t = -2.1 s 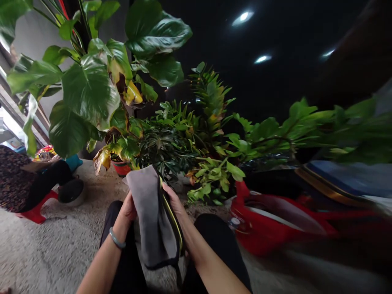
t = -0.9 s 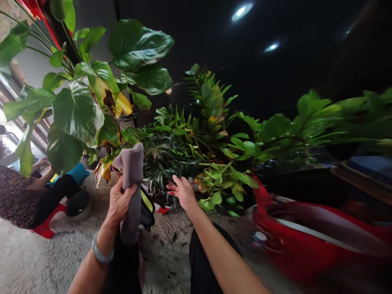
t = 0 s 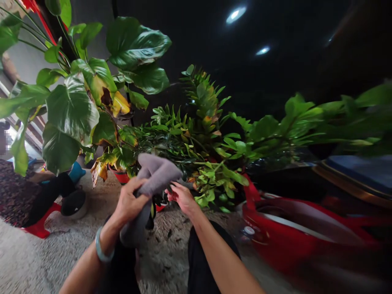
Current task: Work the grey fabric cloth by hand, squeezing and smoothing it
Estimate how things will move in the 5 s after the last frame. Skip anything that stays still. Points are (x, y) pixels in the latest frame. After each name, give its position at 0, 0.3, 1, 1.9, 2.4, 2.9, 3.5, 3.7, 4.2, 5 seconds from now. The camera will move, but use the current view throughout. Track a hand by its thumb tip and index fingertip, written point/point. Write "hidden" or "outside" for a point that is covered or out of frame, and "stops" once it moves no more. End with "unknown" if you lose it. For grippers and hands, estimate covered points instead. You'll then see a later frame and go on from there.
grey cloth: (147, 189) (156, 189) (163, 183) (131, 197) (129, 202) (136, 192) (141, 207) (143, 170) (175, 159) (131, 195)
left hand: (149, 192)/(153, 184) (155, 192)/(161, 185) (153, 187)/(162, 178) (131, 197)/(134, 188) (134, 196)/(135, 190) (139, 185)/(139, 180) (143, 195)/(143, 190) (146, 177)/(146, 170) (165, 176)/(174, 166) (130, 193)/(133, 185)

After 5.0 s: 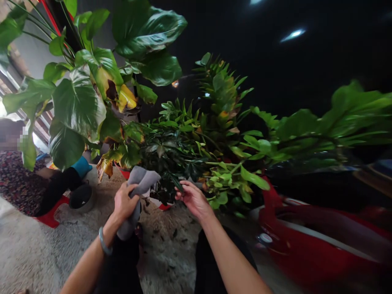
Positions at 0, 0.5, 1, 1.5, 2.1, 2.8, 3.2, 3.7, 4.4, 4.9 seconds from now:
grey cloth: (136, 194) (135, 198) (141, 193) (143, 180) (174, 183) (153, 183) (136, 196) (136, 203) (146, 175) (185, 171)
left hand: (134, 191)/(138, 183) (135, 193)/(138, 186) (142, 186)/(144, 179) (143, 178)/(142, 171) (172, 188)/(178, 181) (145, 188)/(151, 180) (133, 191)/(136, 184) (137, 197)/(139, 190) (146, 183)/(147, 175) (176, 182)/(184, 173)

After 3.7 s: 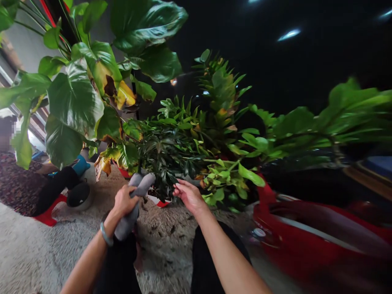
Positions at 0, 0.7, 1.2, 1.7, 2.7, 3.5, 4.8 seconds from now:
grey cloth: (135, 201) (145, 173) (184, 169) (176, 182) (135, 191) (140, 176) (167, 196)
left hand: (135, 195)/(138, 188) (145, 181)/(146, 173) (175, 180)/(184, 171) (168, 189)/(176, 180) (132, 191)/(136, 183) (140, 179)/(140, 171) (163, 200)/(172, 194)

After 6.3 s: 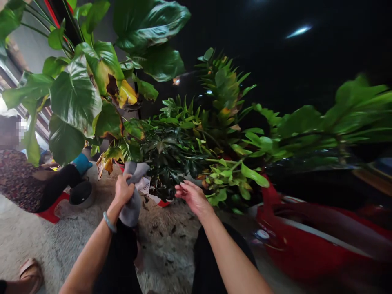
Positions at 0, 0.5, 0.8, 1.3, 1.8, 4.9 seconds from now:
grey cloth: (133, 189) (140, 188) (138, 175) (158, 175) (158, 172) (166, 189)
left hand: (130, 183)/(133, 177) (139, 184)/(142, 176) (135, 180)/(136, 173) (157, 184)/(158, 176) (151, 178)/(157, 168) (164, 192)/(170, 185)

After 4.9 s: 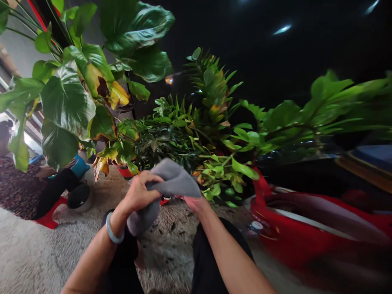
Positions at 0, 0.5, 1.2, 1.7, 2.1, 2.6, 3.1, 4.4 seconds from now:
grey cloth: (160, 188) (146, 186) (121, 160) (156, 192) (164, 196) (165, 197) (158, 204) (134, 186)
left hand: (158, 191)/(164, 184) (140, 191)/(145, 183) (122, 167)/(122, 160) (152, 196)/(155, 189) (161, 198)/(169, 191) (165, 195)/(172, 191) (151, 202)/(158, 197) (135, 184)/(136, 177)
right hand: (179, 182)/(181, 185) (177, 180)/(180, 184) (176, 181)/(177, 184) (177, 178)/(179, 182) (176, 182)/(177, 184) (172, 187)/(174, 189) unknown

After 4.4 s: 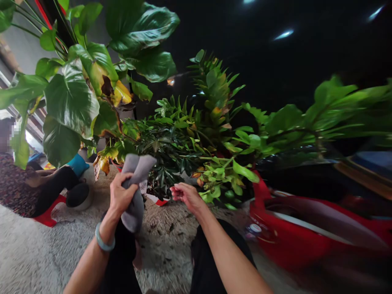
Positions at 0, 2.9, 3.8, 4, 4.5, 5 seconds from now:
grey cloth: (135, 186) (153, 195) (144, 194) (147, 185) (145, 193) (162, 194)
right hand: (173, 186)/(176, 189) (146, 190)/(157, 173) (137, 186)/(144, 172) (140, 183)/(151, 164) (137, 189)/(145, 169) (158, 185)/(165, 172)

